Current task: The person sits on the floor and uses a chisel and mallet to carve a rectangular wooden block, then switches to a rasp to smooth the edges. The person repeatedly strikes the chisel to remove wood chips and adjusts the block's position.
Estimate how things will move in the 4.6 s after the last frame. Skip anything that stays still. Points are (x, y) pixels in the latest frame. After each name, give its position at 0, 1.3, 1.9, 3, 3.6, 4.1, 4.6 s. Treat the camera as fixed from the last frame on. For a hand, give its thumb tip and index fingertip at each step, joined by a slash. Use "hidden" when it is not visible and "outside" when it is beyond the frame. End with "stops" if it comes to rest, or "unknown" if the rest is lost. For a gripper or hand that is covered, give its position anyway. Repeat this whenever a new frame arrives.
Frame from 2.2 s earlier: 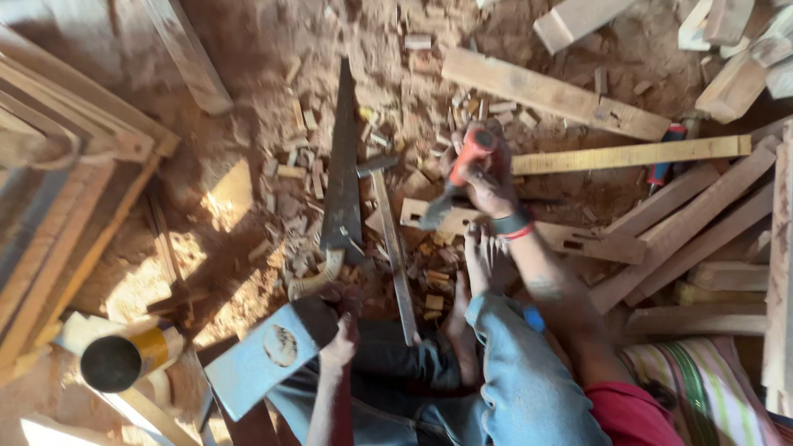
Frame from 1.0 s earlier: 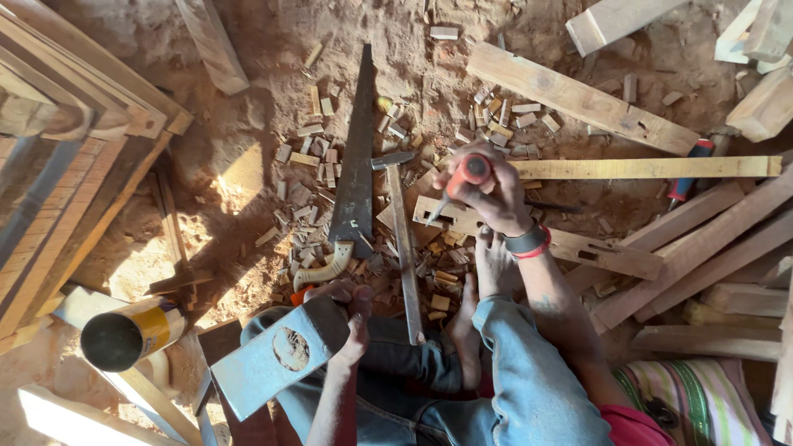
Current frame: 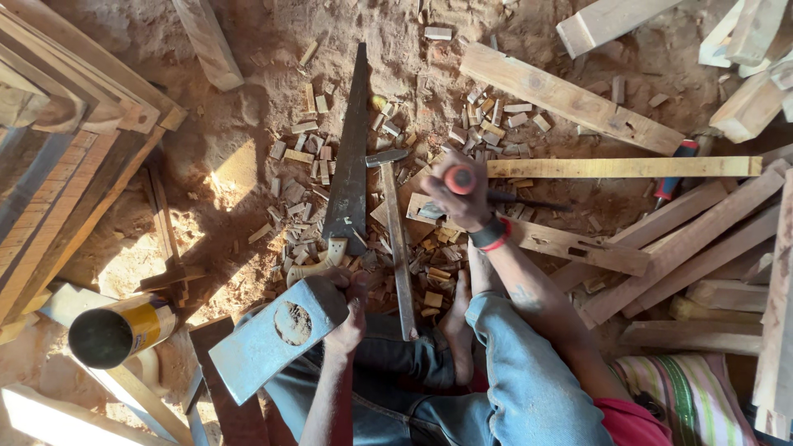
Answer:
steel adze with wooden handle: (292, 327) (351, 232) (222, 256) (278, 258) (263, 295) (277, 323) (277, 328)
wide chisel with orange-red handle: (451, 191) hidden (416, 205) (417, 211) (415, 210) (429, 180) (412, 191)
left hand: (359, 281)/(345, 281) (370, 263)/(376, 233) (363, 270)/(364, 238) (373, 263)/(361, 248) (341, 320)/(329, 282) (358, 282)/(346, 287) (358, 283)/(340, 283)
right hand: (429, 177)/(438, 182) (403, 212)/(398, 203) (396, 219)/(407, 211) (396, 227)/(393, 208) (380, 225)/(399, 220) (398, 186)/(417, 183) (380, 204)/(406, 198)

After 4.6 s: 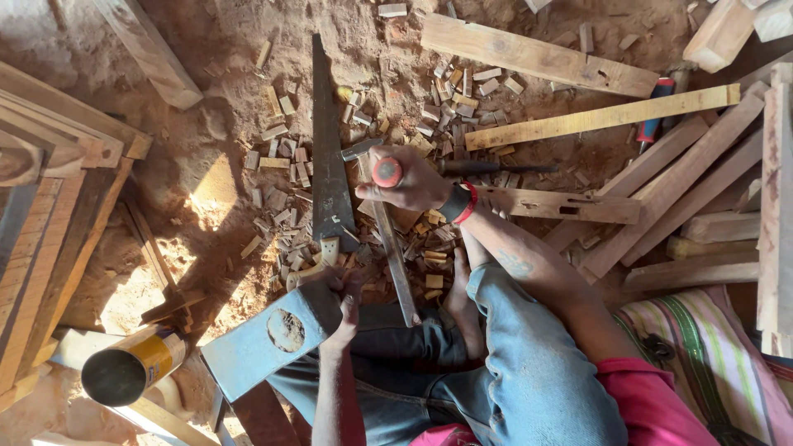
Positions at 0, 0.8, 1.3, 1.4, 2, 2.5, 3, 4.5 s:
steel adze with wooden handle: (283, 334) (374, 195) (379, 200) (353, 204) (338, 210) (347, 195) (284, 285) (314, 321)
wide chisel with orange-red handle: (392, 176) (405, 192) (411, 200) (413, 202) (411, 193) (423, 149) (437, 97) (463, 100)
narrow dark chisel with metal-capped handle: (496, 167) (496, 167) (496, 167) (496, 167) (496, 167) (496, 167) (496, 167) (429, 143)
left hand: (355, 277)/(337, 280) (375, 230)/(365, 219) (386, 240)/(375, 233) (380, 256)/(364, 240) (372, 265)/(354, 256) (377, 235)/(363, 217) (347, 267)/(331, 248) (371, 269)/(361, 265)
right hand: (362, 195)/(387, 184) (412, 213)/(403, 153) (398, 216)/(399, 164) (399, 213)/(394, 180) (393, 213)/(386, 191) (368, 212)/(364, 188) (414, 117)/(426, 100) (401, 158)/(412, 155)

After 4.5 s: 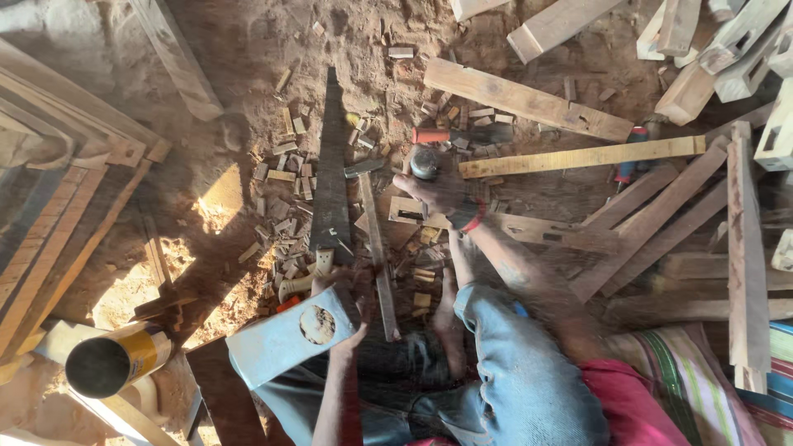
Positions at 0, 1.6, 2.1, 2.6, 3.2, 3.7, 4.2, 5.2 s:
steel adze with wooden handle: (302, 330) (283, 260) (369, 195) (379, 197) (282, 258) (280, 297) (270, 299) (222, 258)
narrow dark chisel with metal-capped handle: (425, 170) hidden (433, 201) (448, 207) (467, 215) (437, 178) (399, 188) (435, 208)
left hand: (362, 283)/(354, 279) (359, 289)/(353, 261) (386, 250)/(384, 217) (383, 239)/(378, 216) (348, 271)/(335, 247) (341, 268)/(337, 259) (339, 270)/(332, 259) (310, 261)/(303, 244)
right hand: (398, 180)/(409, 178) (403, 220)/(401, 193) (411, 213)/(421, 185) (397, 220)/(394, 192) (443, 231)/(449, 223) (413, 190)/(422, 169) (381, 200)/(390, 195) (402, 213)/(415, 211)

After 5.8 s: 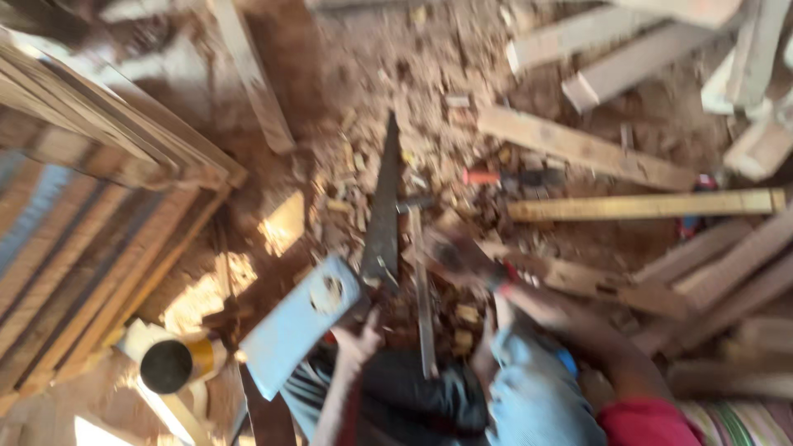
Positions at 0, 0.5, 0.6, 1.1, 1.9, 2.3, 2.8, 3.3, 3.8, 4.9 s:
steel adze with wooden handle: (310, 316) (335, 306) (331, 324) (355, 326) (314, 331) (320, 324) (346, 345) (361, 383) (344, 381) (319, 362)
narrow dark chisel with metal-capped handle: (444, 250) (447, 232) (418, 233) (384, 227) (472, 212) (432, 238) (391, 222) (383, 230) (553, 247) (500, 229)
wooden rail with rectangular mortises: (564, 276) (564, 276) (564, 276) (564, 276) (564, 276) (564, 276) (564, 276) (564, 276) (531, 263) (551, 255)
left hand: (381, 308)/(368, 289) (395, 292)/(390, 276) (393, 301)/(394, 284) (395, 300)/(404, 286) (381, 292)/(376, 301) (388, 294)/(386, 292) (384, 306)/(400, 288) (386, 314)/(400, 299) (385, 326)/(383, 310) (383, 306)/(380, 310)
right hand: (426, 257)/(436, 253) (422, 236)/(433, 239) (403, 235)/(414, 238) (362, 241)/(366, 227) (461, 217)/(458, 209) (403, 251)/(417, 246) (372, 239)/(386, 235) (369, 248)/(384, 245) (493, 273)/(499, 242) (485, 222)/(488, 221)

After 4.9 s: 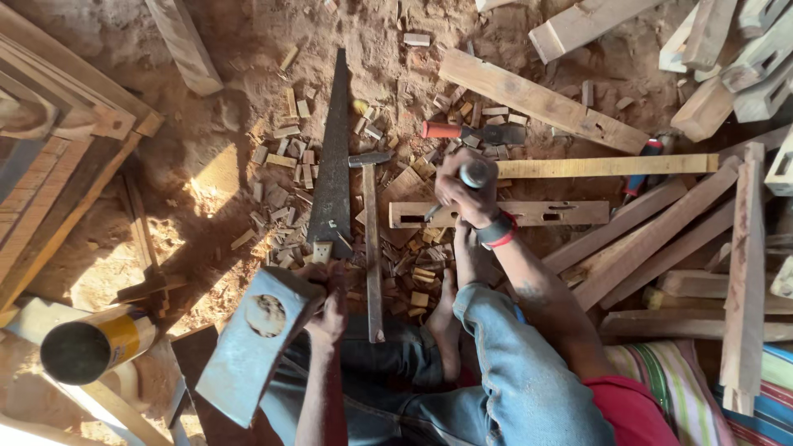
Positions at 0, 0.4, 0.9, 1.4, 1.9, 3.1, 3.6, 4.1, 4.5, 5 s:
steel adze with wooden handle: (265, 334) (302, 332) (283, 243) (62, 277) (369, 188) (313, 226) (257, 308) (237, 319) (235, 332) (232, 324)
narrow dark chisel with metal-capped handle: (458, 190) (429, 190) (434, 194) (431, 200) (429, 200) (483, 216) (460, 216) (443, 272) (462, 258) (466, 257)
left hand: (334, 272)/(331, 276) (365, 274)/(357, 281) (363, 259)/(360, 245) (308, 287)/(312, 213) (392, 258)/(389, 244) (363, 267)/(354, 251) (337, 273)/(335, 270) (322, 273)/(309, 270) stops
right hand: (444, 181)/(447, 180) (402, 191)/(412, 193) (406, 200)/(415, 198) (405, 204)/(416, 204) (404, 207)/(413, 187) (541, 205)/(525, 206) (438, 228)/(452, 210) (434, 297)/(434, 290) (453, 279)/(455, 275) (453, 273)/(464, 270)

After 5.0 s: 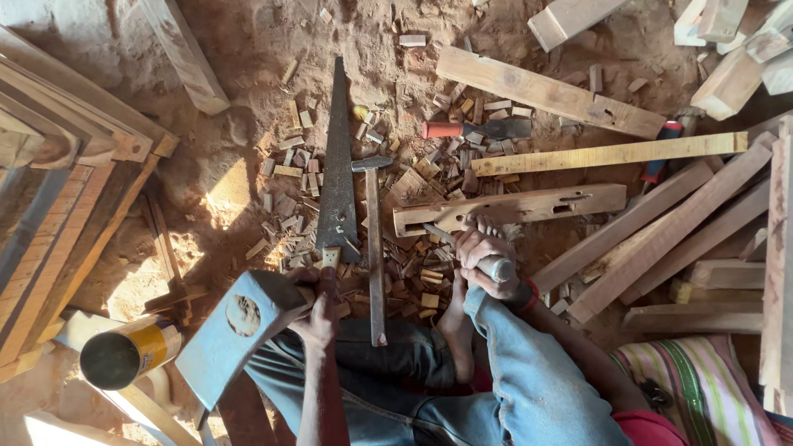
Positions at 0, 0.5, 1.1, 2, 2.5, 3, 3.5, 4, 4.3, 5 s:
steel adze with wooden handle: (245, 327) (246, 318) (268, 339) (245, 341) (231, 337) (217, 379) (233, 389) (240, 373) (251, 346) (271, 297)
narrow dark chisel with metal-capped handle: (473, 254) (469, 266) (492, 186) (458, 199) (364, 219) (351, 228) (379, 157) (455, 183) (437, 185) (495, 193)
left hand: (327, 276)/(313, 274) (329, 270)/(314, 269) (340, 283)/(329, 280) (328, 282)/(315, 281) (317, 283)/(303, 283) (300, 308)/(284, 315) (308, 310)/(293, 317) (311, 300)/(299, 307) (311, 282)/(302, 284) (340, 259)/(340, 256)
right hand: (461, 270)/(471, 267) (462, 285)/(465, 280) (448, 233)/(458, 204) (457, 196)/(459, 193) (344, 227)/(356, 223) (325, 240)/(335, 238) (345, 176)/(362, 170) (433, 184)/(439, 184) (409, 203)/(420, 193) (536, 167)/(532, 168)

